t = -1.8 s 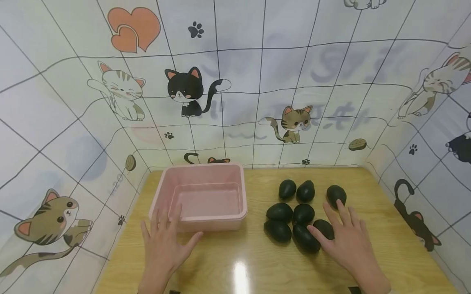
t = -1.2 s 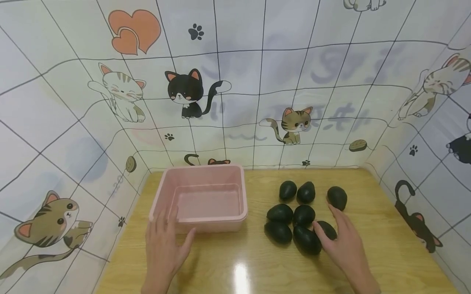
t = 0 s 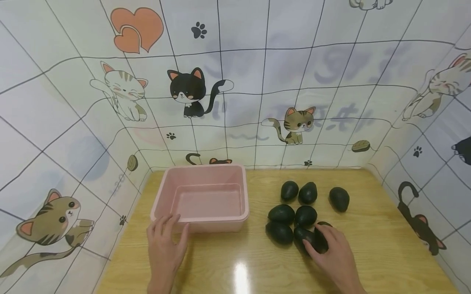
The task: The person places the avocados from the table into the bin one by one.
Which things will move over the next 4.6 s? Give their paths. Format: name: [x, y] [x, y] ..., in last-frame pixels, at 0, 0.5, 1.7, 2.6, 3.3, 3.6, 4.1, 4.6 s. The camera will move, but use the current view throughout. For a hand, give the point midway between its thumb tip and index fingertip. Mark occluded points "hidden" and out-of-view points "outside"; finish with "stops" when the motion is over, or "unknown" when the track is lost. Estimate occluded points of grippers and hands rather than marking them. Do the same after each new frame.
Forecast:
dark green avocado: [306, 240] [308, 240] [310, 239] [307, 232] [306, 227] [307, 224] [304, 220] [300, 216]
right hand: [313, 235] [310, 239] [311, 238] [308, 231] [307, 228] [309, 224] [305, 219] [301, 214]

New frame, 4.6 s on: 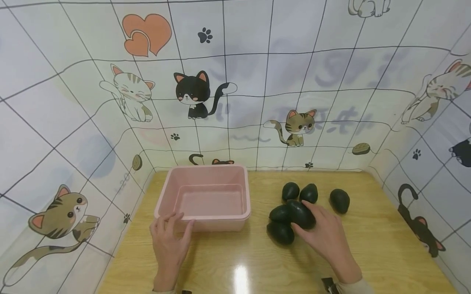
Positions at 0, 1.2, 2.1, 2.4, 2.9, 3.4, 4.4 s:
dark green avocado: [300, 215] [284, 210] [285, 206] [277, 204] [260, 196] [257, 189] [234, 196]
right hand: [301, 214] [287, 206] [285, 203] [279, 201] [264, 196] [258, 191] [236, 196]

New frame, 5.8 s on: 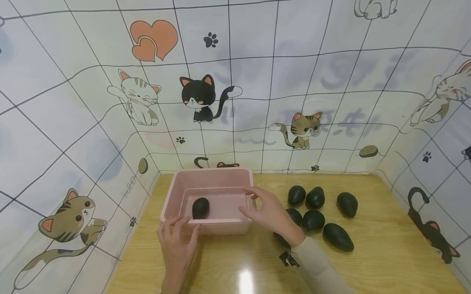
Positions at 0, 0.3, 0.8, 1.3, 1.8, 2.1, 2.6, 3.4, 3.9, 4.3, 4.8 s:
right hand: [243, 198] [245, 199] [248, 203] [253, 206] [257, 209] [259, 211] [264, 216] [270, 221] [278, 222] [283, 222] [285, 228]

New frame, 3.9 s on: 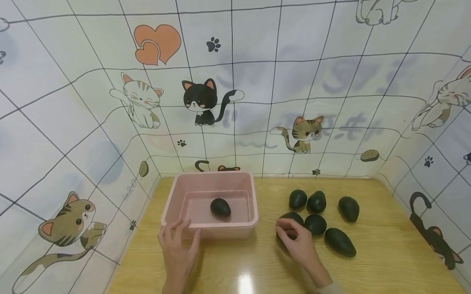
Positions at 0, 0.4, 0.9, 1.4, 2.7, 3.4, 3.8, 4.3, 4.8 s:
dark green avocado: [286, 240] [286, 240] [286, 240] [286, 241] [284, 245] [283, 238] [283, 236] [284, 231] [285, 228]
right hand: [280, 226] [285, 227] [287, 232] [285, 239] [284, 244] [284, 237] [284, 235] [285, 230] [286, 227]

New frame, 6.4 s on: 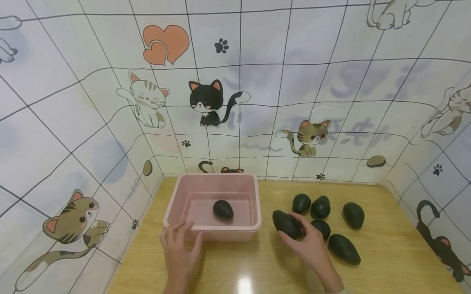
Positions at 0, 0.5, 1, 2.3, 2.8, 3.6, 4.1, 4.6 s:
dark green avocado: [287, 225] [286, 223] [282, 223] [273, 221] [271, 220] [260, 218] [251, 221] [248, 221]
right hand: [287, 222] [285, 220] [282, 218] [272, 215] [269, 214] [258, 213] [251, 214] [247, 214]

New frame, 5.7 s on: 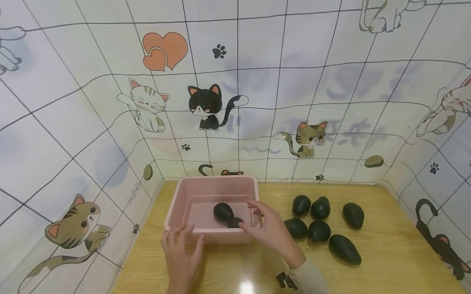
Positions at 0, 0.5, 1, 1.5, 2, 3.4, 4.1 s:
right hand: [245, 214] [249, 215] [257, 215] [262, 216] [264, 217] [276, 221] [284, 224]

